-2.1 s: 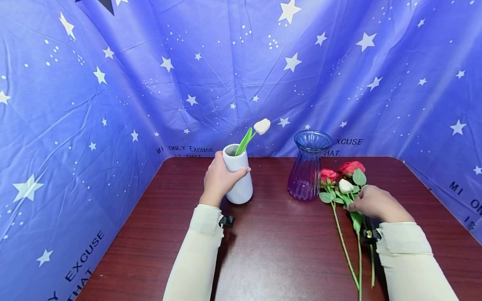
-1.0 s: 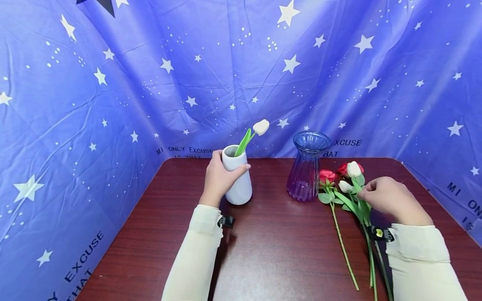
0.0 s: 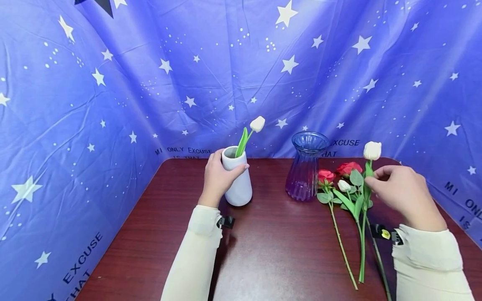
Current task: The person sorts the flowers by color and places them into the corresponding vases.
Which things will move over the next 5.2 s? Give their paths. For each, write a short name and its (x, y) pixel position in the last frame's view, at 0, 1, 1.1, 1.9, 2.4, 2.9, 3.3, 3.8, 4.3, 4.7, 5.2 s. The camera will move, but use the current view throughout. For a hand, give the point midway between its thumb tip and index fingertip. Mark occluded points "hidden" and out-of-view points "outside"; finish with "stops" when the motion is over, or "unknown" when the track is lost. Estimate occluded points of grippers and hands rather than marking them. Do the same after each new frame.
white tulip with green leaves: (368, 194) (369, 186) (370, 186) (370, 180) (368, 173) (364, 165) (362, 164) (363, 159) (358, 155) (355, 151) (354, 144)
right hand: (376, 179) (381, 170) (381, 170) (385, 168) (385, 166) (383, 161) (381, 161) (387, 159) (378, 159) (376, 155) (374, 151)

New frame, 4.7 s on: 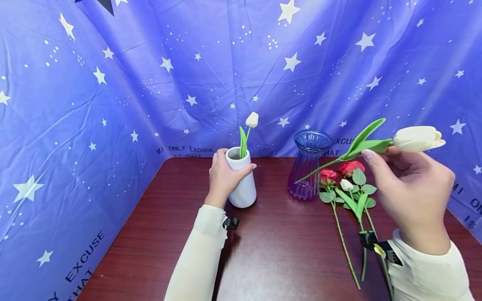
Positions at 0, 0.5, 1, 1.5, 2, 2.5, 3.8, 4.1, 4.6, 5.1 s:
white tulip with green leaves: (359, 150) (358, 143) (354, 137) (347, 130) (341, 124) (330, 126) (313, 124) (304, 126) (296, 127) (287, 132)
right hand: (380, 155) (379, 150) (374, 140) (365, 131) (358, 127) (349, 126) (327, 125) (320, 126) (312, 128) (301, 133)

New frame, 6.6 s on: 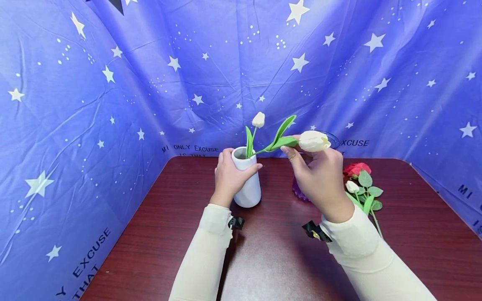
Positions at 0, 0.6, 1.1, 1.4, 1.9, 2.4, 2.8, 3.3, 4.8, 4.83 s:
white tulip with green leaves: (282, 142) (279, 143) (277, 138) (276, 135) (271, 135) (267, 139) (266, 141) (263, 144) (258, 145) (258, 145)
right hand: (291, 143) (289, 144) (288, 140) (287, 137) (282, 137) (279, 143) (277, 145) (273, 148) (267, 151) (267, 151)

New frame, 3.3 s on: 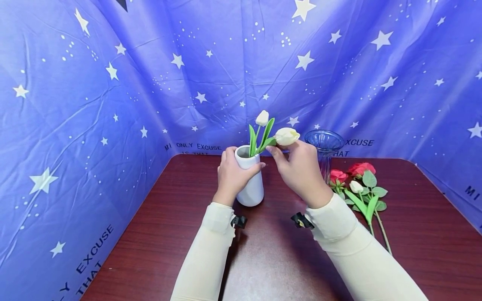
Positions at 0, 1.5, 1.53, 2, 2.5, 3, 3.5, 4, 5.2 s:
white tulip with green leaves: (267, 143) (262, 144) (262, 144) (261, 145) (261, 145) (260, 142) stops
right hand: (278, 147) (271, 150) (271, 150) (270, 150) (267, 149) (266, 146) (265, 143) (263, 142) (262, 150)

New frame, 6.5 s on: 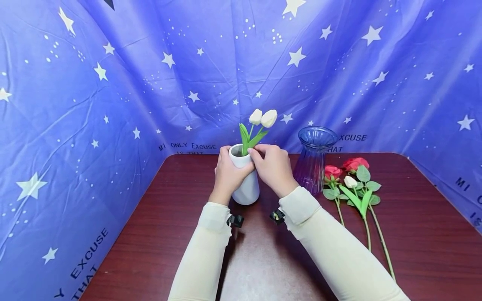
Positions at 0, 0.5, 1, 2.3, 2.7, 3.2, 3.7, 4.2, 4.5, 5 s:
right hand: (256, 152) (257, 152) (261, 157) (278, 170) (289, 179) (308, 187) (329, 185) (345, 185) (351, 190) (363, 198)

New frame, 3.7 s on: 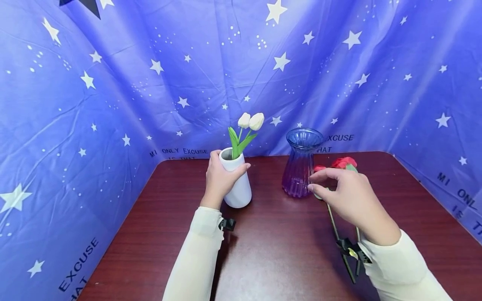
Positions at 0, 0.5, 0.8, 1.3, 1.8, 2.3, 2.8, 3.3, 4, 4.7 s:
right hand: (315, 184) (332, 184) (338, 188) (350, 195) (352, 199) (360, 203) (360, 207) (359, 208) (360, 211) (362, 205)

